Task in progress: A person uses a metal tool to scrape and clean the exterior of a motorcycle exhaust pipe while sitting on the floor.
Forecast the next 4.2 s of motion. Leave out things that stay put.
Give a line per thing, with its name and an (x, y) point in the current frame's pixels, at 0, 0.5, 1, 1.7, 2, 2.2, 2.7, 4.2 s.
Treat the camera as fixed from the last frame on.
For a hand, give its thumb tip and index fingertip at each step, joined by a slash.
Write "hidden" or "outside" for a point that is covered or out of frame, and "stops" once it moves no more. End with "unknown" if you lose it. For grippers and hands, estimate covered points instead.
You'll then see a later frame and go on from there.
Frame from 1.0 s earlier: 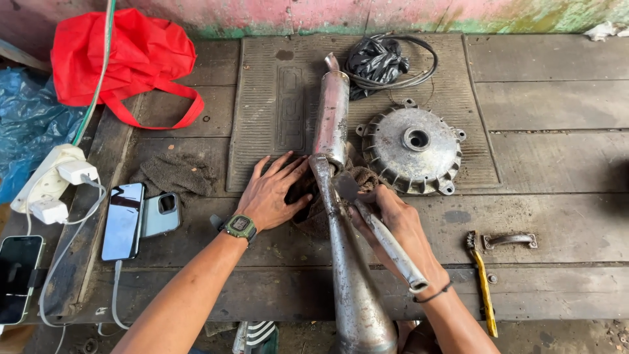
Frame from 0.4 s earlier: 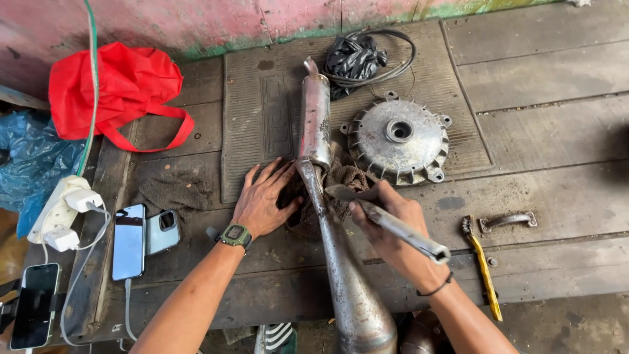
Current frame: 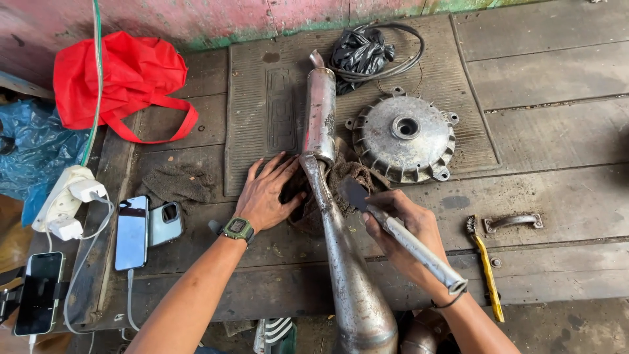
metal scraper with tubular handle: (405, 237) (394, 217) (398, 225) (375, 181) (379, 195) (376, 188) (449, 197) outside
silver motorcycle exhaust pipe: (344, 261) (344, 261) (344, 261) (344, 261) (344, 261) (344, 261) (344, 261) (359, 303)
left hand: (303, 194)/(301, 161) (304, 193)/(299, 159) (302, 192)/(300, 161) (305, 193)/(302, 163) (306, 193)/(302, 163) (306, 193)/(302, 164) (304, 193)/(302, 167) outside
right hand: (365, 218)/(366, 206) (380, 240)/(367, 192) (400, 234)/(384, 224) (386, 191)/(377, 176) (394, 201)/(387, 201) (394, 199)/(384, 199) (456, 214)/(449, 188) outside

